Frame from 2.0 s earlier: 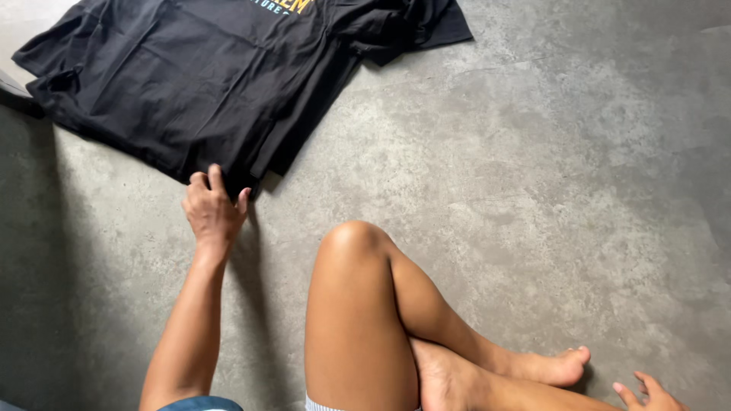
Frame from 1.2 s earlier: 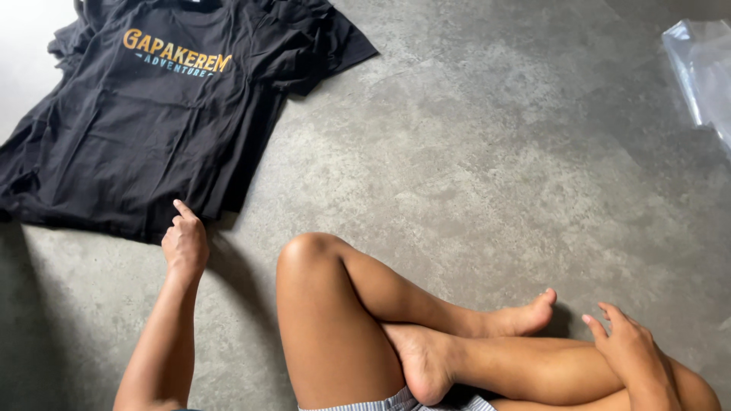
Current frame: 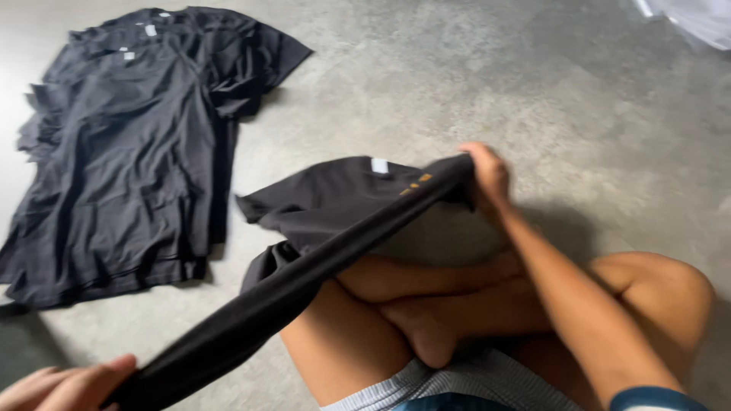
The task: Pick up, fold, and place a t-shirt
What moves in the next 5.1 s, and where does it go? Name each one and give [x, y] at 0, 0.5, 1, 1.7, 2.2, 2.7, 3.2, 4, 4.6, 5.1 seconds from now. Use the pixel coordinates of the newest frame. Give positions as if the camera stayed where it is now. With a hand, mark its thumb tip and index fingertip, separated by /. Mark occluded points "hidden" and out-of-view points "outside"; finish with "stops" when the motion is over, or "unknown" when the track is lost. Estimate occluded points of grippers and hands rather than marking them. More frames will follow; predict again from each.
black printed t-shirt: [326, 234] [453, 257] [414, 138] [424, 117] [443, 121] [446, 183] outside [433, 122] [426, 147] [426, 136]
left hand: [126, 390]/[142, 350] [202, 292]/[227, 282] unknown

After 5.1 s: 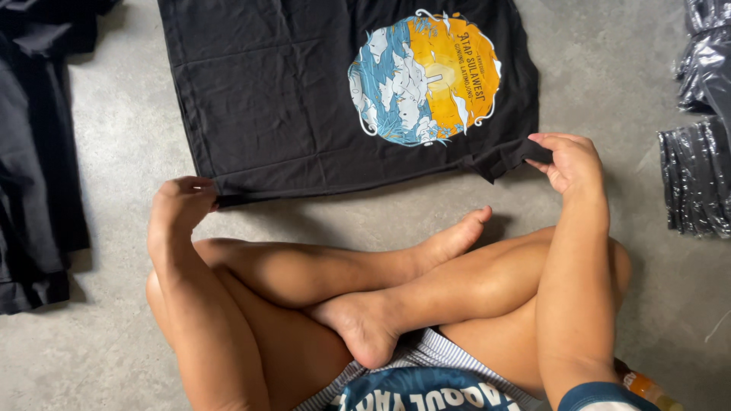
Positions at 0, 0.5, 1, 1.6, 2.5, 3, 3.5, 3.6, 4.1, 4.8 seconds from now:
black printed t-shirt: [354, 94] [351, 92] [354, 80] [363, 93] [363, 106] [367, 103] [377, 106] [374, 111] [373, 118] [373, 118]
left hand: [212, 199]/[217, 186] [212, 184]/[213, 178] [212, 151]/[200, 155] [188, 202]/[193, 201] [213, 159]/[207, 156] [223, 189]/[199, 195] [206, 194]/[187, 197] [245, 183]/[212, 178] [287, 178]/[258, 149] [308, 182]/[270, 141]
right hand: [536, 141]/[533, 136] [531, 120]/[531, 117] [526, 103]/[547, 82] [554, 139]/[553, 134] [474, 107]/[473, 104] [520, 128]/[543, 120] [531, 139]/[557, 132] [491, 140]/[524, 120] [426, 160]/[436, 131] [477, 139]/[503, 120]

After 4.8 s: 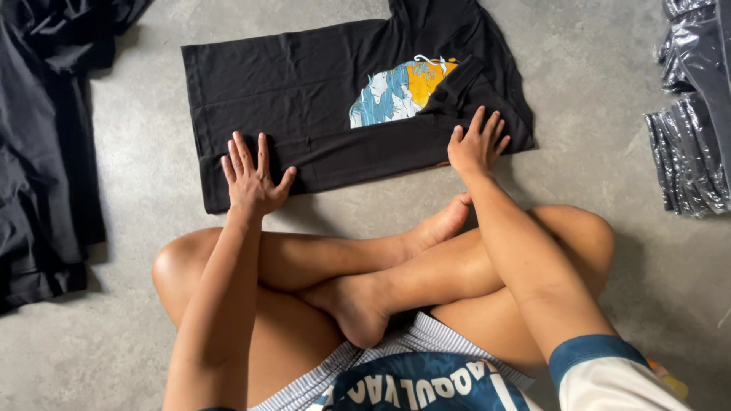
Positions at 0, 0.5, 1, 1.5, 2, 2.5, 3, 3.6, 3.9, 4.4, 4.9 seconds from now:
left hand: [297, 171]/[261, 136] [411, 136]/[416, 147] [430, 119]/[427, 134] [426, 117]/[420, 132] [419, 114]/[408, 116] [436, 135]/[436, 117] [436, 164]/[435, 130] [293, 193]/[295, 148] [246, 175]/[223, 140] [246, 168]/[205, 136] [189, 70]/[201, 48]
right hand: [459, 128]/[483, 108] [460, 96]/[459, 96] [478, 111]/[493, 117] [497, 97]/[499, 102] [486, 99]/[498, 83] [481, 104]/[482, 82] [439, 128]/[454, 104] [423, 133]/[438, 102] [415, 137]/[439, 101] [426, 110]/[455, 78] outside/[441, 0]

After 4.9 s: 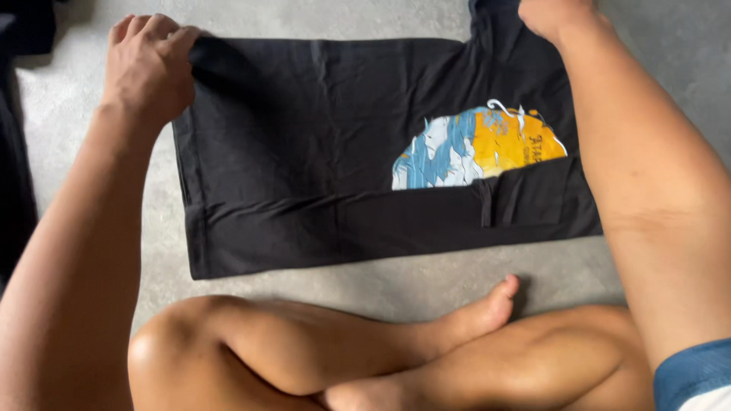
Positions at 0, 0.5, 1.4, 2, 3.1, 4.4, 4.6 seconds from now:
black printed t-shirt: [388, 148] [389, 174] [392, 178] [389, 170] [399, 181] [391, 179] [404, 172]
left hand: [178, 65]/[198, 33] [168, 134]/[184, 121] [186, 172]/[192, 161] [318, 186]/[310, 141] [483, 153]/[481, 140] [204, 152]/[183, 113] [185, 139]/[169, 141]
right hand: [537, 10]/[532, 8] [586, 137]/[585, 117] [551, 182]/[568, 179] [551, 164]/[554, 152] [545, 130]/[577, 112] [479, 160]/[515, 123] [478, 145]/[509, 105]

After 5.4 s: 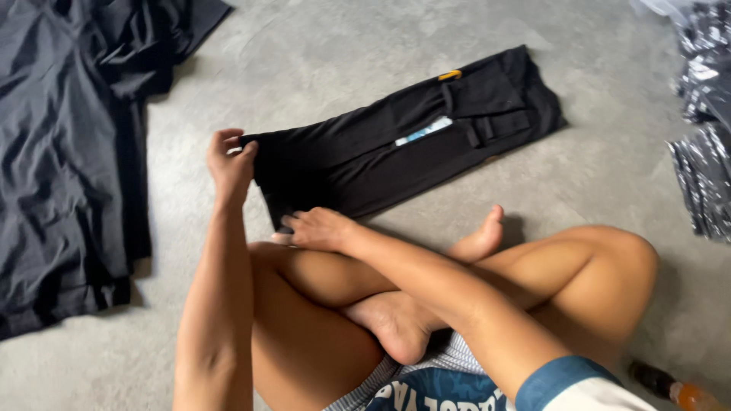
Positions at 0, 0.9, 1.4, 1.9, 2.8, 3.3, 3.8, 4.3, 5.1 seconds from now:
black printed t-shirt: [402, 146] [445, 132] [436, 138] [440, 135] [442, 133] [442, 133] [432, 137] [433, 143] [419, 149]
left hand: [255, 145]/[240, 132] [447, 58]/[453, 48] [501, 56]/[497, 56] [496, 43]/[506, 36] [422, 148]/[411, 110] [416, 155]/[384, 119] [415, 180]/[407, 152] [505, 131]/[500, 120] [391, 102]/[409, 95]
right hand: [293, 236]/[288, 240] [520, 137]/[508, 99] [538, 127]/[529, 105] [534, 110]/[537, 97] [426, 146]/[432, 111] [513, 112]/[529, 87] [503, 117]/[516, 113] [499, 111]/[507, 96] [478, 135]/[532, 68]

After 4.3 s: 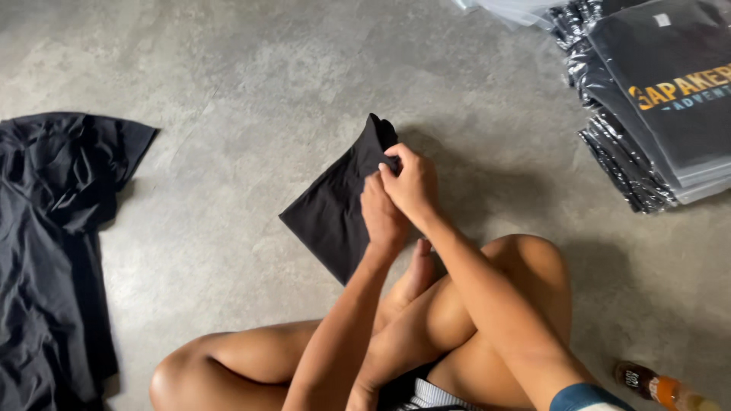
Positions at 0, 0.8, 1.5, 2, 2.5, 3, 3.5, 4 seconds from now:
black printed t-shirt: [343, 205] [308, 229] [301, 274] [271, 278] [286, 303] [267, 286] [290, 310] [277, 370]
left hand: [396, 181]/[388, 173] [235, 214]/[250, 204] [211, 300]/[250, 292] [164, 299]/[203, 287] [176, 336]/[227, 326] [146, 310]/[183, 304] [196, 339]/[231, 336] outside
right hand: [384, 166]/[386, 152] [351, 203]/[362, 143] [322, 255]/[292, 190] [345, 241]/[343, 153] [330, 272]/[311, 229] [329, 257]/[320, 229] [350, 291]/[343, 277] [351, 383]/[319, 362]

